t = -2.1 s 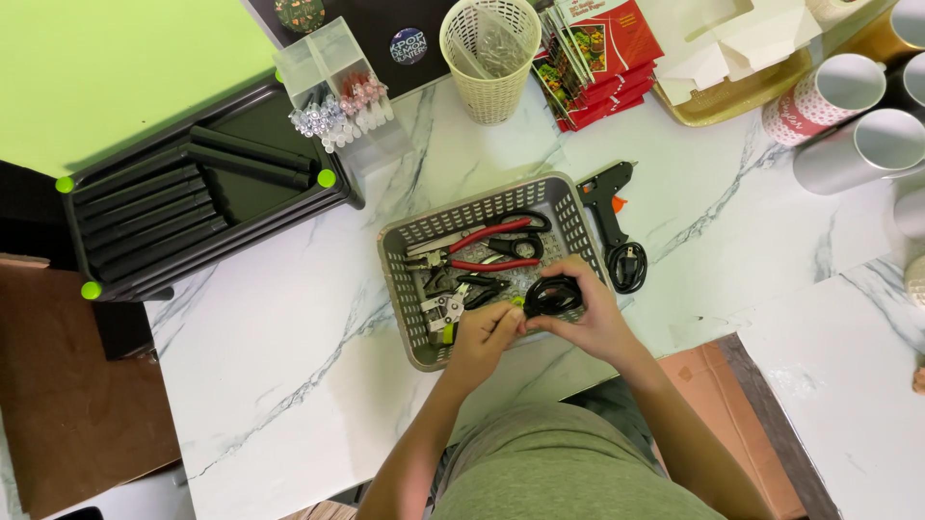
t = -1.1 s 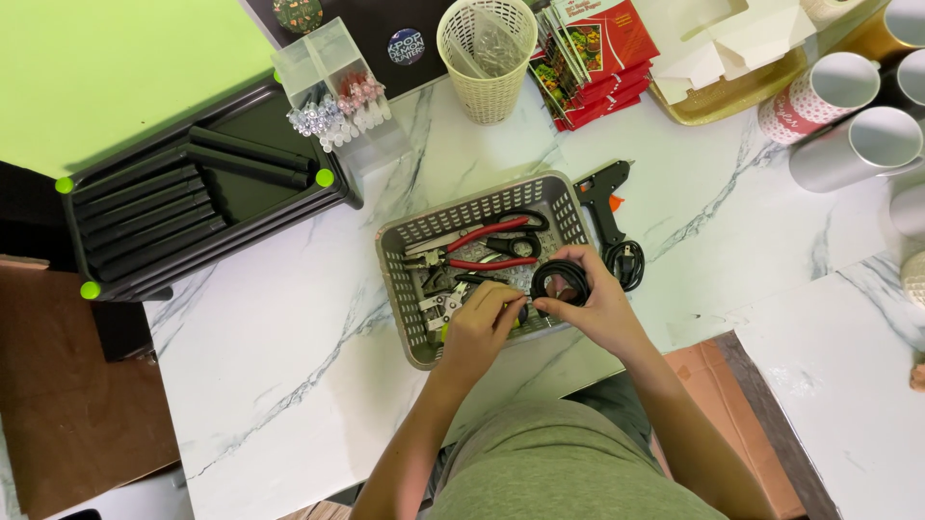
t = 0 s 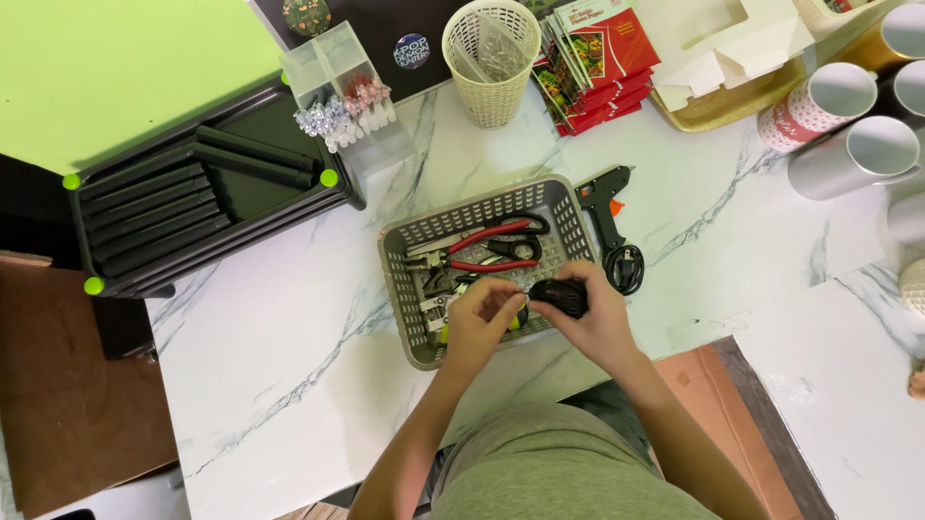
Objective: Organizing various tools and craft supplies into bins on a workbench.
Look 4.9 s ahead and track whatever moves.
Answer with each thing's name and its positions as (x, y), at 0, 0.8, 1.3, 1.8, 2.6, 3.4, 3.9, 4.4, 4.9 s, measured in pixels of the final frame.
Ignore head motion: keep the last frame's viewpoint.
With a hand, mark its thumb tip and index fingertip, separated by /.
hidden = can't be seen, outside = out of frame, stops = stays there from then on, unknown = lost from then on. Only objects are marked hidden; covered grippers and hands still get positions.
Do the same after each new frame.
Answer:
coiled black cable: (558, 296) (555, 308) (552, 315) (558, 300) (543, 315) (554, 328) (552, 327) (550, 324) (558, 312)
left hand: (519, 299)/(517, 292) (510, 317)/(523, 312) (509, 311)/(522, 307) (511, 314)/(519, 300) (514, 311)/(519, 311) (513, 338)/(528, 331) (533, 345)/(521, 337) (518, 309)/(512, 316) (519, 309)/(516, 313)
right hand: (536, 306)/(563, 274) (538, 306)/(543, 287) (539, 308)/(536, 296) (543, 306)/(554, 276) (548, 324)/(548, 311) (544, 322)/(534, 311) (546, 326)/(538, 304) (538, 335)/(554, 319) (538, 321)/(562, 293)

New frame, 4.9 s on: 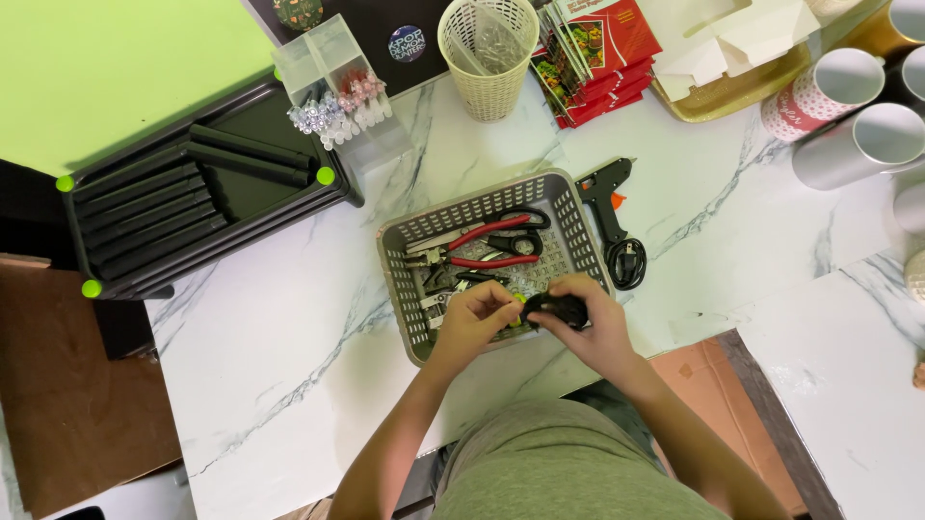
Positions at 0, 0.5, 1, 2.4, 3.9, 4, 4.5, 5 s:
coiled black cable: (556, 309) (559, 300) (547, 312) (560, 297) (664, 256) (667, 244) (644, 227) (642, 214)
left hand: (517, 307)/(514, 310) (514, 303)/(514, 292) (512, 304)/(507, 296) (527, 309)/(523, 304) (565, 306)/(568, 311) (566, 310)/(568, 313) (520, 273)/(525, 276) (457, 268)/(447, 238)
right hand: (537, 318)/(560, 290) (549, 291)/(554, 276) (537, 299)/(536, 289) (541, 307)/(559, 276) (680, 247)/(680, 251) (681, 237)/(682, 241) (647, 242)/(670, 218) (506, 277)/(488, 238)

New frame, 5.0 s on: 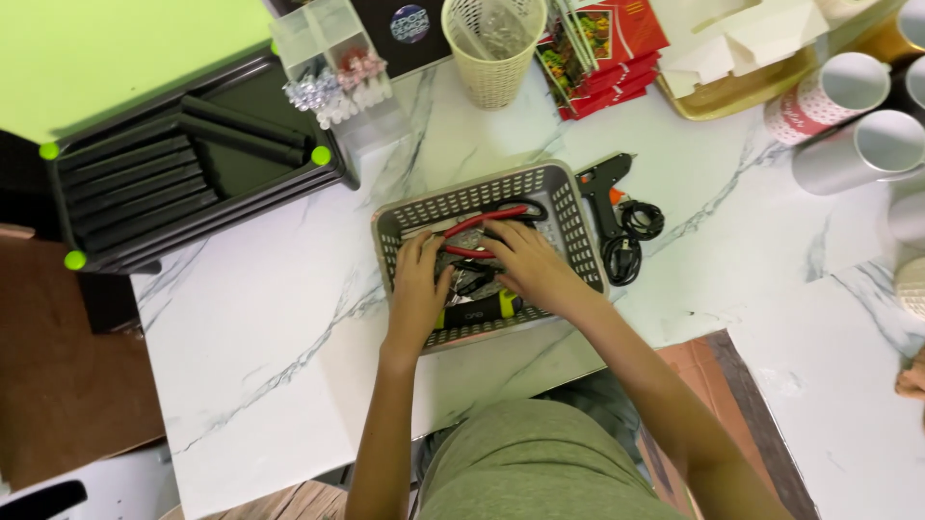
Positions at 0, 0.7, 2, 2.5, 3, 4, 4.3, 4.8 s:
red-handled pliers: (462, 240) (475, 260) (668, 204) (674, 220) stops
black-handled scissors: (488, 220) (488, 220) (488, 220) (512, 244) (580, 258) (650, 236) stops
black and lime-green tool: (474, 311) (474, 311) (474, 311) (474, 311) (474, 311) (474, 311) (470, 324) (519, 291)
small black clip tool: (448, 286) (448, 286) (448, 286) (448, 286) (448, 286) hidden hidden (463, 267)
gray perforated plastic basket: (488, 257) (497, 268) (503, 278) (503, 278) (499, 279) (485, 273) (497, 267) (497, 267)
left hand: (450, 269)/(440, 238) (439, 271)/(439, 253) (535, 294)/(539, 255) (516, 284)/(508, 257) (555, 354)/(552, 294) (484, 288)/(477, 256) (449, 305)/(457, 264) (478, 280)/(468, 241)
right hand: (499, 279)/(482, 240) (512, 287)/(491, 237) (649, 257)/(689, 208) (532, 279)/(530, 240) (602, 286)/(618, 255) (565, 273)/(574, 237) (498, 330)/(487, 294) (545, 305)/(542, 277)

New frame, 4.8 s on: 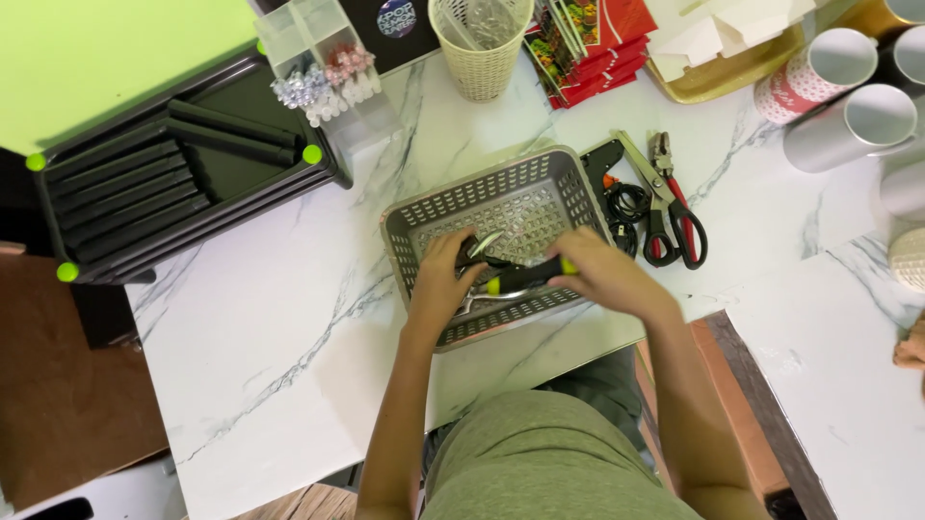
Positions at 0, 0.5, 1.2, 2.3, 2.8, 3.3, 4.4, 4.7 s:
black and lime-green tool: (529, 276) (680, 188) (691, 192) stops
small black clip tool: (470, 254) (571, 241) (635, 204) (590, 202) (641, 222) hidden (646, 184) (646, 184)
silver metal punch pliers: (478, 274) (478, 274) (478, 274) (496, 276) (554, 264) (683, 192) (730, 166) (730, 166)
left hand: (484, 268)/(472, 228) (575, 259)/(583, 219) (562, 262)/(567, 221) (504, 306)/(484, 247) (543, 301)/(553, 225) (627, 250)/(653, 191) (579, 315)/(570, 272) (562, 314)/(561, 284)
right hand: (552, 290)/(549, 262) (677, 222)/(690, 203) (633, 213)/(637, 186) (605, 194)/(615, 197) (619, 216)/(630, 195) (693, 215)/(711, 207) (606, 278)/(607, 256) (575, 300)/(575, 281)

